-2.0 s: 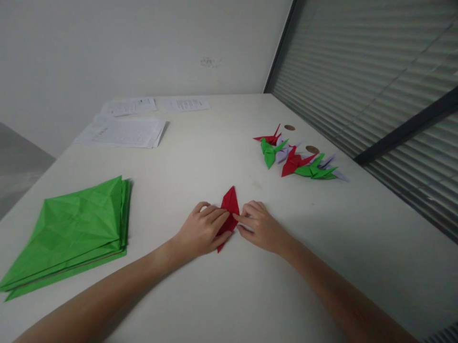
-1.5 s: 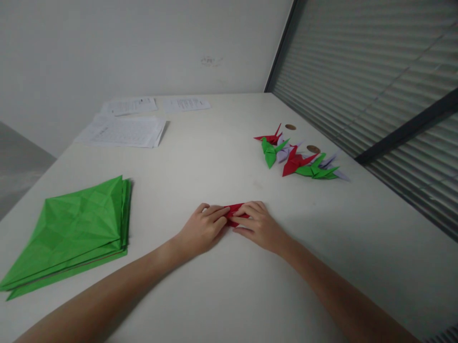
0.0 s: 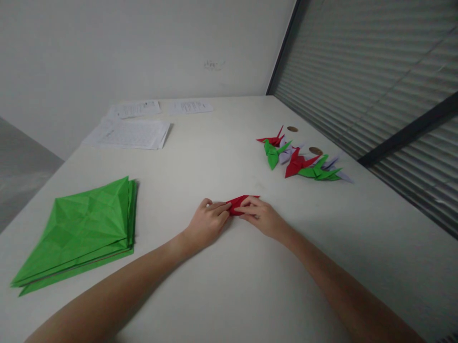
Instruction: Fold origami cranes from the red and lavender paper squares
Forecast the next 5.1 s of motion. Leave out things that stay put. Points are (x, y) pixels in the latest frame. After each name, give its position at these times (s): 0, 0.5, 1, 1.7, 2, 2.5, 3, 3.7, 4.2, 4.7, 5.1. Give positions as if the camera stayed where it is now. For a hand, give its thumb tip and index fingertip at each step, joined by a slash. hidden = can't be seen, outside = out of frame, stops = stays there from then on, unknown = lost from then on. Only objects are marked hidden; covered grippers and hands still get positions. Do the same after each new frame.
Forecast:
partly folded red origami paper: (235, 207) (237, 208) (236, 209) (236, 209) (236, 209) (236, 209) (237, 208) (237, 208) (234, 208) (230, 208) (240, 198)
left hand: (230, 216)/(230, 217) (233, 220)/(234, 221) (233, 222)/(235, 222) (230, 220)/(231, 224) (232, 221)/(236, 218) (235, 227)/(231, 227) (234, 225)/(235, 224) (234, 225)/(234, 223) (230, 218)/(235, 213) (211, 197)/(209, 199) (230, 202)/(227, 209)
right hand: (240, 213)/(232, 212) (239, 214)/(237, 215) (239, 210)/(241, 213) (240, 207)/(245, 211) (240, 207)/(246, 211) (239, 206)/(247, 210) (240, 205)/(251, 210) (247, 204)/(249, 196) (239, 216)/(233, 212) (238, 216)/(233, 212) (246, 201)/(240, 197)

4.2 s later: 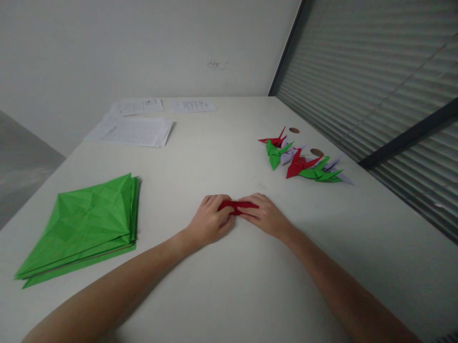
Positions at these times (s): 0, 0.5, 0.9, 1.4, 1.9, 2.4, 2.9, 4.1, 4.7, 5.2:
partly folded red origami paper: (235, 207) (231, 207) (242, 197) (234, 206) (233, 203) (237, 201) (241, 204) (237, 205) stops
left hand: (232, 217)/(236, 212) (213, 195)/(212, 198) (233, 201)/(229, 208) (238, 210)/(233, 213) (237, 206)/(227, 202) (238, 206)/(238, 203) (240, 211)/(235, 205) (240, 210)/(240, 208) (240, 209)/(238, 207) (239, 208)/(235, 207)
right hand: (241, 215)/(234, 211) (240, 215)/(234, 211) (248, 201)/(242, 197) (239, 210)/(231, 207) (239, 210)/(233, 206) (240, 209)/(238, 206) (244, 208)/(244, 210) (239, 212)/(241, 209) (241, 209)/(239, 205) (243, 207)/(238, 207)

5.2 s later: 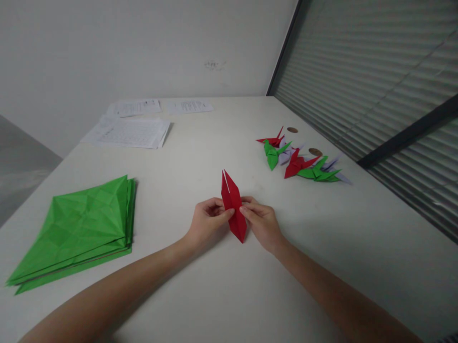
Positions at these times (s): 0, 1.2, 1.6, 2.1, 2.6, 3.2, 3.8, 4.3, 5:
partly folded red origami paper: (234, 207) (234, 214) (234, 215) (234, 217) (235, 219) (236, 232) stops
left hand: (236, 210)/(232, 209) (236, 209)/(230, 199) (236, 207)/(234, 209) (238, 210)/(233, 216) (240, 213)/(237, 222) (247, 223)/(246, 234) stops
right hand: (240, 209)/(235, 208) (238, 208)/(244, 196) (237, 207)/(235, 207) (237, 208)/(239, 213) (238, 208)/(243, 216) (232, 212)/(236, 224) (241, 204)/(238, 221) (251, 198)/(247, 209) (235, 210)/(235, 224)

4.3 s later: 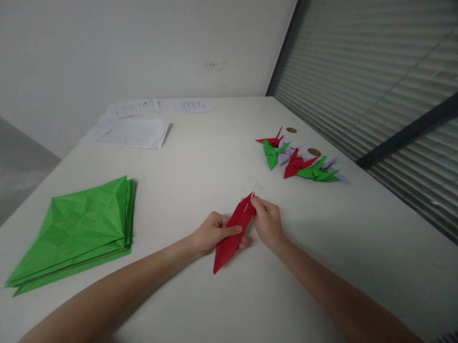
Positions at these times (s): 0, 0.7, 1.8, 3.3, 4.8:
partly folded red origami paper: (233, 233) (234, 235) (232, 236) (233, 226) (239, 216)
left hand: (246, 227)/(243, 234) (246, 225)/(245, 234) (243, 223)/(242, 234) (240, 214)/(239, 226) (234, 224)/(240, 211)
right hand: (250, 198)/(247, 209) (235, 210)/(235, 224) (241, 206)/(236, 215) (236, 210)/(242, 219) (241, 205)/(246, 204)

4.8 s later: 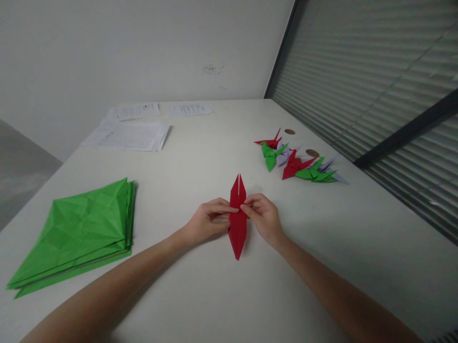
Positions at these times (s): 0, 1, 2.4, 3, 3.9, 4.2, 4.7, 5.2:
partly folded red origami paper: (238, 216) (234, 215) (229, 231) (231, 238) (233, 240) (237, 238) (238, 224) (227, 211)
left hand: (234, 224)/(240, 212) (232, 211)/(231, 213) (232, 206)/(225, 212) (230, 205)/(225, 216) (229, 204)/(225, 217) (227, 201)/(224, 214) (237, 215)/(235, 212) (231, 209)/(222, 187)
right hand: (241, 205)/(245, 204) (239, 208)/(237, 208) (229, 219)/(229, 222) (225, 231)/(233, 242) (223, 235)/(235, 244) (224, 232)/(236, 244) (229, 216)/(236, 228) (229, 229)/(229, 224)

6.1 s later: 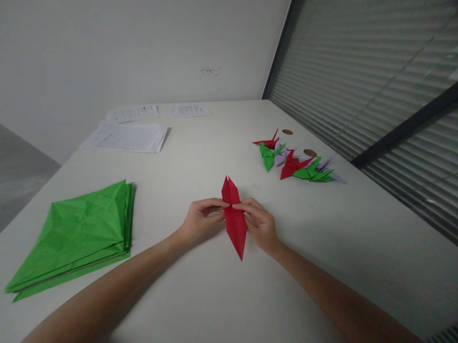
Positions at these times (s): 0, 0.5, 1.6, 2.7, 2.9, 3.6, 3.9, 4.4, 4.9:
partly folded red origami paper: (234, 215) (231, 209) (226, 203) (225, 220) stops
left hand: (230, 214)/(229, 206) (229, 214)/(229, 212) (232, 209)/(228, 213) (230, 208)/(228, 216) (229, 206)/(226, 217) (227, 204)/(226, 217) (225, 201)/(227, 213) (224, 200)/(227, 214) (233, 212)/(232, 229)
right hand: (240, 213)/(232, 207) (237, 216)/(230, 210) (231, 214)/(232, 202) (224, 224)/(229, 234) (225, 223)/(228, 236) (220, 233)/(227, 244) (222, 231)/(229, 245) (222, 228)/(228, 243) (224, 224)/(227, 242)

